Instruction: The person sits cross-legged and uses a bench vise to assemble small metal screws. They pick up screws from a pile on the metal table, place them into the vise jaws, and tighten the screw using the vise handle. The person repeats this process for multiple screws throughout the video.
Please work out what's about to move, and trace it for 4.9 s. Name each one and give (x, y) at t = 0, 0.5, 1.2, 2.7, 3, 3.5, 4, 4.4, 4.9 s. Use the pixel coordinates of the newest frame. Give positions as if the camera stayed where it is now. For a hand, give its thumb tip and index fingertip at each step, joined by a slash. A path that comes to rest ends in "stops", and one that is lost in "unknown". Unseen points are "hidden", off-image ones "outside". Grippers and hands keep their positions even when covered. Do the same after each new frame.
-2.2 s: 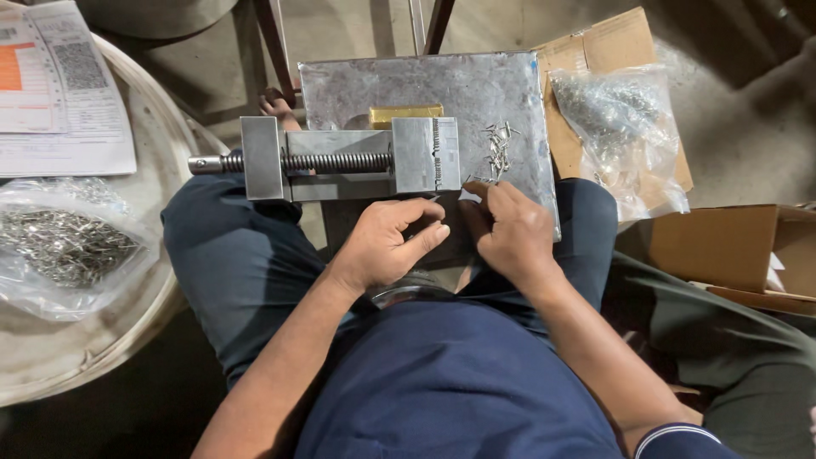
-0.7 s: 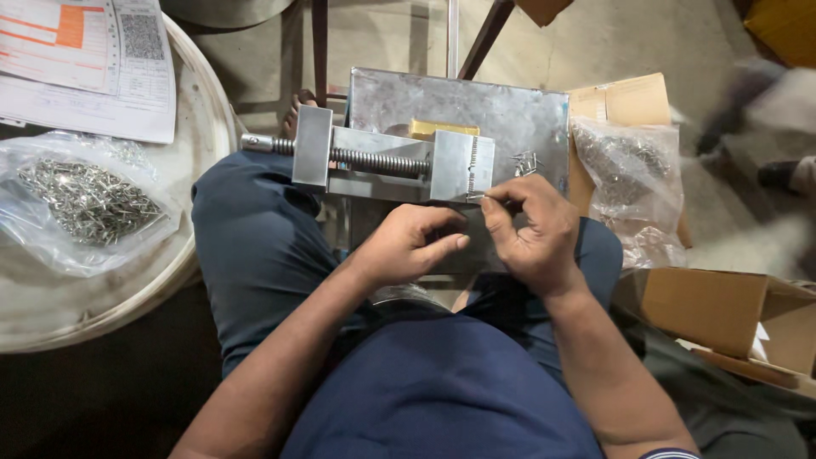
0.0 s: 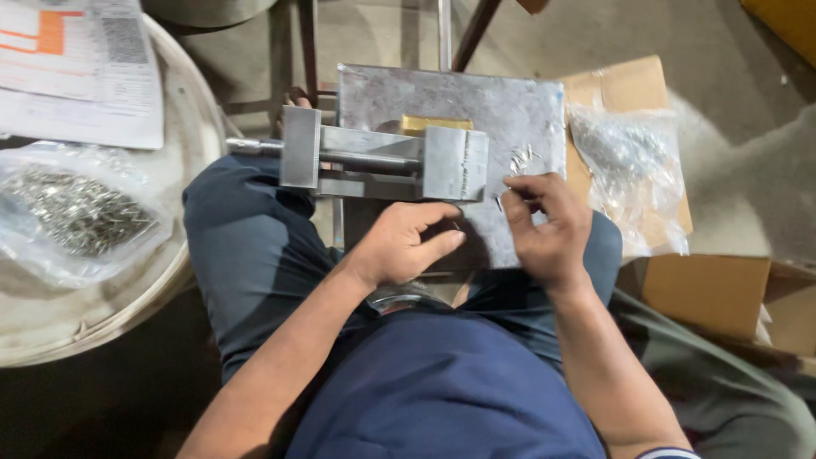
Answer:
small metal pin: (498, 201) (508, 202) (500, 205) (467, 195) (463, 190) (459, 193) (466, 191) (462, 192) (459, 226)
right hand: (508, 191)/(511, 182) (511, 209)/(511, 192) (502, 207)/(507, 196) (478, 196)/(481, 192) (477, 196)/(478, 185) (499, 204)/(503, 195) (454, 197)/(479, 181) (464, 194)/(485, 190) (463, 227)/(469, 221)

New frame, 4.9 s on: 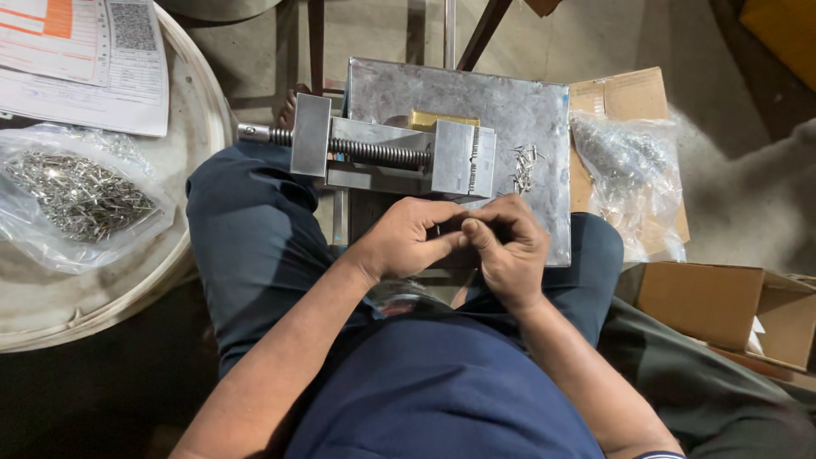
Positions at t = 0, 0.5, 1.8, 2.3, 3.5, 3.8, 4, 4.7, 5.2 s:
small metal pin: hidden hidden hidden (520, 202) (463, 243) (497, 184) (482, 180) (474, 196) (472, 193)
left hand: (467, 240)/(473, 225) (466, 234)/(467, 223) (460, 234)/(457, 231) (458, 238)/(455, 236) (461, 255)/(450, 260) (459, 234)/(463, 235) (458, 222)/(458, 234) stops
right hand: (468, 224)/(475, 218) (471, 228)/(477, 221) (543, 193)/(544, 185) (515, 204)/(520, 196) (475, 244)/(478, 242) (500, 187)/(505, 189) (490, 182)/(501, 179) (484, 196)/(492, 196) (483, 195)/(490, 191)

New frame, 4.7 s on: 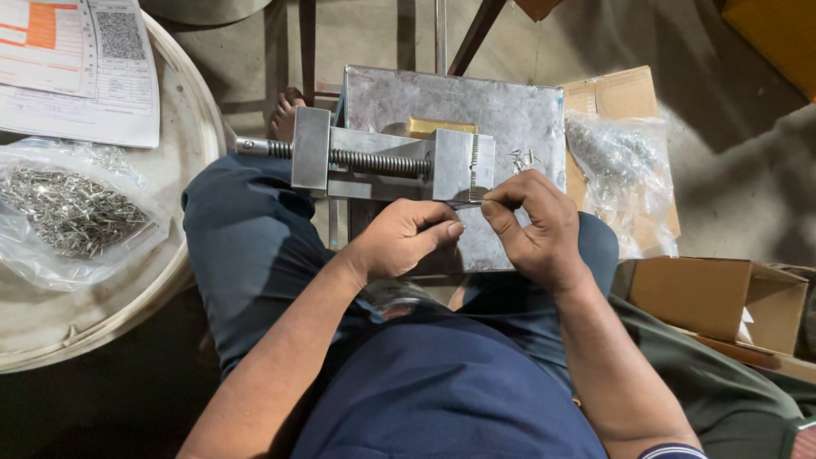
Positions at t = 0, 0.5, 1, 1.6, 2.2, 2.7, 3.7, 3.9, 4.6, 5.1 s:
small metal pin: (474, 203) (472, 200) (469, 199) (459, 243) (479, 165) (477, 165) (480, 166) (489, 185) (475, 199) (475, 198)
left hand: (459, 229)/(458, 240) (458, 228)/(459, 240) (458, 229)/(460, 240) (456, 240)/(458, 253) (462, 243)/(475, 225) (465, 244)/(477, 224) (461, 243)/(473, 224) (462, 242)/(474, 223) (463, 244)/(476, 218) (462, 245)/(476, 217)
right hand: (485, 203)/(493, 202) (483, 202)/(491, 198) (480, 200)/(485, 192) (465, 244)/(469, 236) (489, 171)/(492, 167) (487, 172)/(490, 168) (490, 169)/(495, 165) (498, 189)/(504, 183) (487, 201)/(490, 197) (487, 202)/(490, 197)

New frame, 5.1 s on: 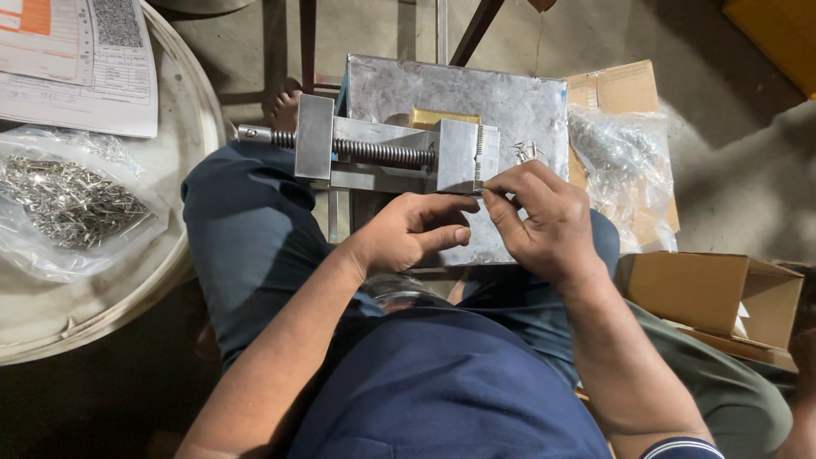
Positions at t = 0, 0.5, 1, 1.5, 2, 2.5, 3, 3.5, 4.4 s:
left hand: (465, 237)/(479, 209) (467, 237)/(481, 210) (462, 240)/(479, 211) (464, 247)/(475, 209) (456, 256)/(459, 230) (221, 156)/(229, 141) (228, 169)/(217, 141) (408, 256)/(398, 256) (477, 255)/(468, 235)
right hand: (491, 193)/(494, 188) (486, 195)/(486, 185) (515, 222)/(515, 214) (505, 223)/(511, 214) (502, 226)/(509, 212) (463, 217)/(526, 98) (540, 186)/(570, 134) (526, 194)/(539, 182) (531, 185)/(539, 183)

